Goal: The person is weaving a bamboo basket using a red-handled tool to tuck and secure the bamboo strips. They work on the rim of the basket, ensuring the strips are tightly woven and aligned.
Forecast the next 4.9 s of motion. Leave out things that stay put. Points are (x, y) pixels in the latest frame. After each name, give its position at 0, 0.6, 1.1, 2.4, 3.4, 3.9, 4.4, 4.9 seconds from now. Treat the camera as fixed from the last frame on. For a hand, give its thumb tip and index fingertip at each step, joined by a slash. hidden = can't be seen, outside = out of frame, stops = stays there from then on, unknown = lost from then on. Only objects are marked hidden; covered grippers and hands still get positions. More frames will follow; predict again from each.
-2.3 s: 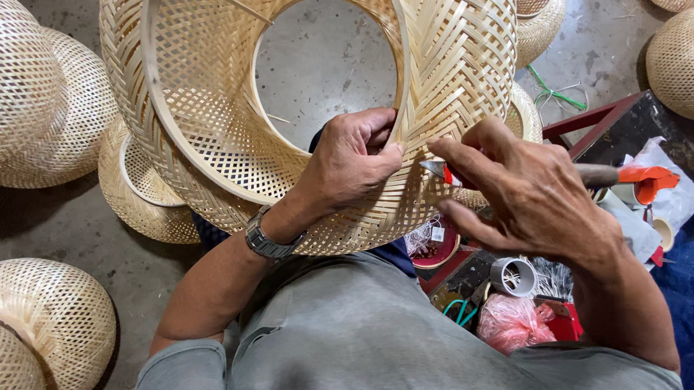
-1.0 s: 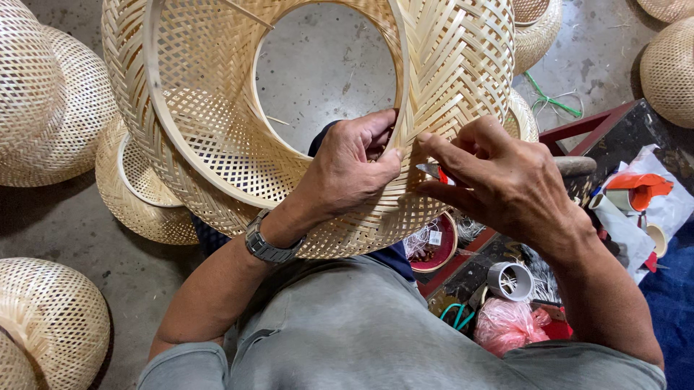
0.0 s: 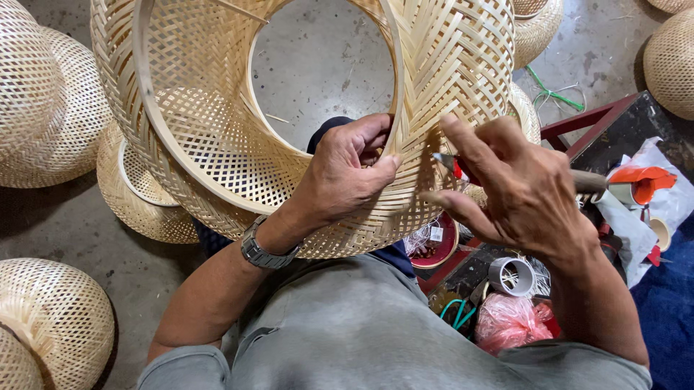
large woven bamboo basket: (304, 100) (301, 101) (300, 103) (294, 105) (279, 101) (287, 95) (275, 97) (269, 99)
long-handled knife with red band: (518, 173) (544, 182) (546, 189) (527, 194) (501, 202) (464, 195) (468, 170) (476, 164)
left hand: (399, 157)/(416, 127) (402, 161)/(414, 119) (404, 151)/(408, 145) (403, 150)/(408, 138) (401, 140)/(413, 116) (383, 129)/(394, 103) (378, 129)/(385, 101) (378, 136)/(383, 112)
right hand: (431, 199)/(449, 119) (444, 182)/(435, 132) (450, 177)/(458, 133) (442, 186)/(435, 136) (438, 169)/(434, 114) (410, 166)/(417, 119) (393, 174)/(409, 109) (411, 173)/(401, 134)

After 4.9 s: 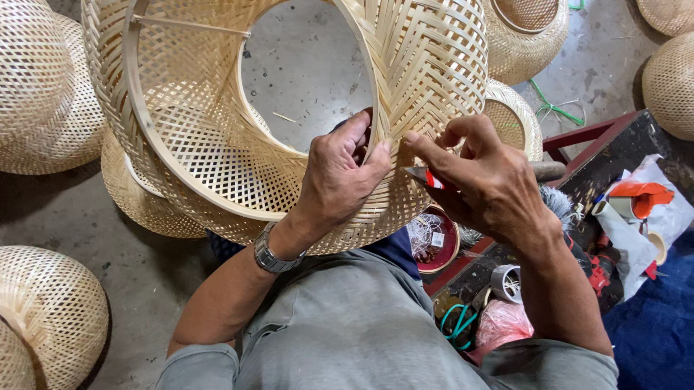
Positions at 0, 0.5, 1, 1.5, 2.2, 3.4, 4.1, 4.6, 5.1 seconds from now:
large woven bamboo basket: (284, 100) (284, 102) (324, 103) (328, 105) (320, 100) (273, 79) (168, 49) (120, 99) (93, 83)
long-handled knife with red band: (484, 173) (482, 173) (517, 142) (513, 154) (502, 175) (479, 155) (405, 126) (376, 113) (385, 116)
left hand: (389, 141)/(394, 118) (390, 144)/(395, 122) (390, 166)/(397, 147) (393, 167)/(407, 141) (392, 161)/(374, 170) (392, 133)/(377, 115) (323, 83)/(307, 59) (139, 110)/(142, 62) (133, 25)/(121, 11)
right hand: (418, 179)/(412, 140) (409, 183)/(402, 137) (447, 153)/(447, 134) (442, 168)/(441, 146) (473, 172)/(498, 94) (444, 171)/(477, 75) (373, 138)/(396, 52) (349, 141)/(356, 39) (341, 117)/(367, 50)

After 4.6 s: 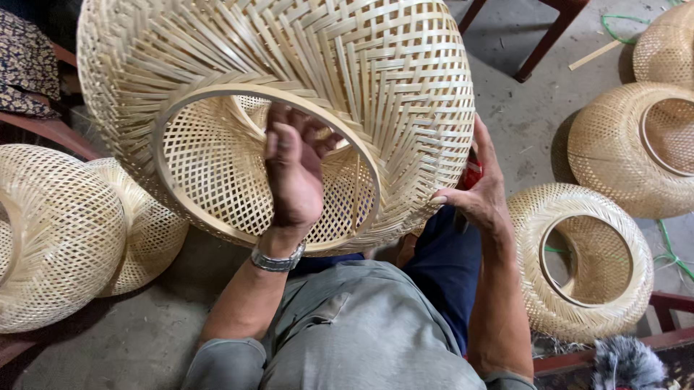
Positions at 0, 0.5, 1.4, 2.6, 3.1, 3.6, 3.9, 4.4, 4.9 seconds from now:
large woven bamboo basket: (276, 114) (269, 103) (280, 113) (307, 119) (310, 117) (309, 114) (307, 113) (301, 114) (300, 114)
long-handled knife with red band: (467, 182) (475, 186) (481, 154) (487, 170) (491, 171) (484, 212) (489, 204) (480, 201) (481, 198)
left hand: (290, 131)/(303, 94) (311, 73)/(306, 60) (359, 78)/(301, 27) (377, 84)/(347, 40) (386, 92)/(358, 49) (379, 87)/(351, 37) (380, 88)/(356, 41) (387, 109)/(364, 58) (391, 110)/(367, 67)
right hand: (433, 199)/(474, 113) (433, 173)/(480, 124) (407, 170)/(404, 128) (425, 173)/(414, 144) (415, 187)/(413, 162) (424, 202)/(439, 161) (415, 200)/(416, 159) (407, 200)/(412, 155) (404, 199)/(411, 155)

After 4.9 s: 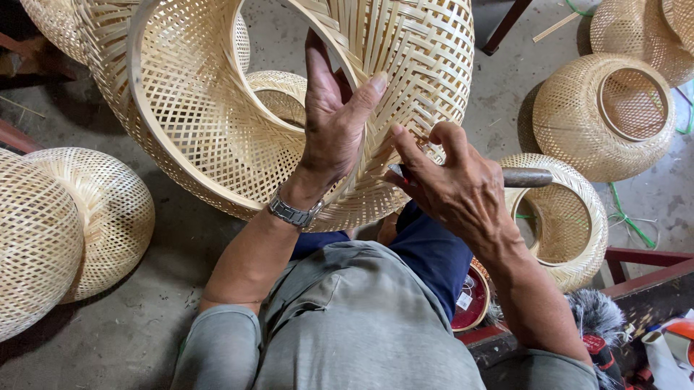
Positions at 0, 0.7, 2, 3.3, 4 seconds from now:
large woven bamboo basket: (278, 87) (267, 87) (305, 90) (310, 95) (311, 91)
long-handled knife with red band: (470, 174) (445, 186) (533, 186) (527, 188) (524, 198)
left hand: (377, 83)/(351, 35) (356, 81)/(334, 26) (426, 144)/(403, 71) (424, 147)/(404, 77) (394, 118)/(407, 88)
right hand: (391, 178)/(398, 132) (376, 189)/(393, 130) (450, 173)/(471, 132) (446, 176)/(454, 131) (437, 182)/(450, 137)

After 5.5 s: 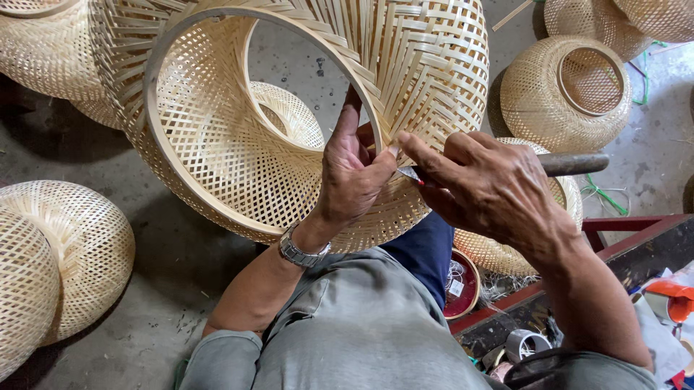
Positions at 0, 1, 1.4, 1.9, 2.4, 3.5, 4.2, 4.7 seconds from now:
large woven bamboo basket: (291, 103) (307, 102) (273, 81) (245, 80) (236, 98) (200, 99) (216, 94) (218, 95)
long-handled knife with red band: (502, 169) (511, 151) (497, 153) (440, 177) (448, 152) (438, 138) (421, 145) (435, 137)
left hand: (397, 146)/(381, 85) (353, 108)/(351, 78) (353, 51)/(343, 15) (324, 65)/(309, 36) (308, 57)/(297, 34) (283, 68)/(260, 51) (275, 58)/(249, 28) (256, 61)/(235, 32)
right hand: (421, 186)/(405, 138) (462, 160)/(505, 71) (436, 142)/(493, 79) (360, 173)/(389, 103) (428, 134)/(442, 80) (412, 108)/(424, 67) (393, 134)/(431, 77) (408, 129)/(441, 69)

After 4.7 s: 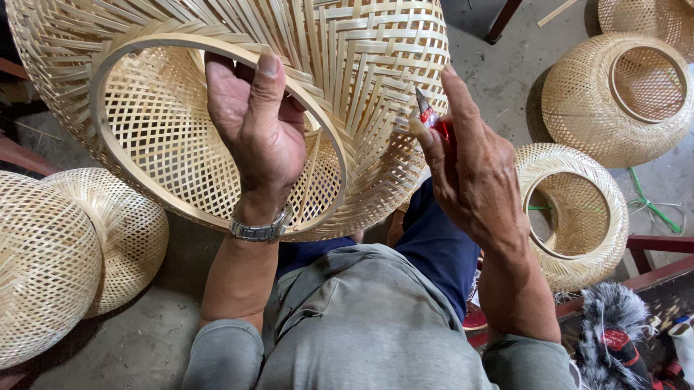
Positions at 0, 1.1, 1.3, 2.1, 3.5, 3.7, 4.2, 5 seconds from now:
large woven bamboo basket: (233, 95) (245, 98) (245, 100) (252, 101) (240, 97) (239, 98) (251, 100) (260, 101)
long-handled knife with red band: (447, 141) (455, 146) (452, 146) (455, 165) (448, 144) (443, 137) (432, 144) (444, 168)
left hand: (268, 64)/(251, 35) (269, 72)/(262, 49) (270, 73)/(263, 48) (281, 76)/(274, 48) (285, 50)/(275, 21) (281, 55)/(274, 18) (287, 59)/(281, 22) (317, 71)/(275, 17)
right hand: (420, 132)/(455, 71) (416, 106)/(415, 104) (413, 118)/(421, 105) (411, 132)/(416, 114) (410, 108)/(414, 92) (410, 103)/(409, 92) (413, 123)/(410, 103) (412, 134)/(420, 117)

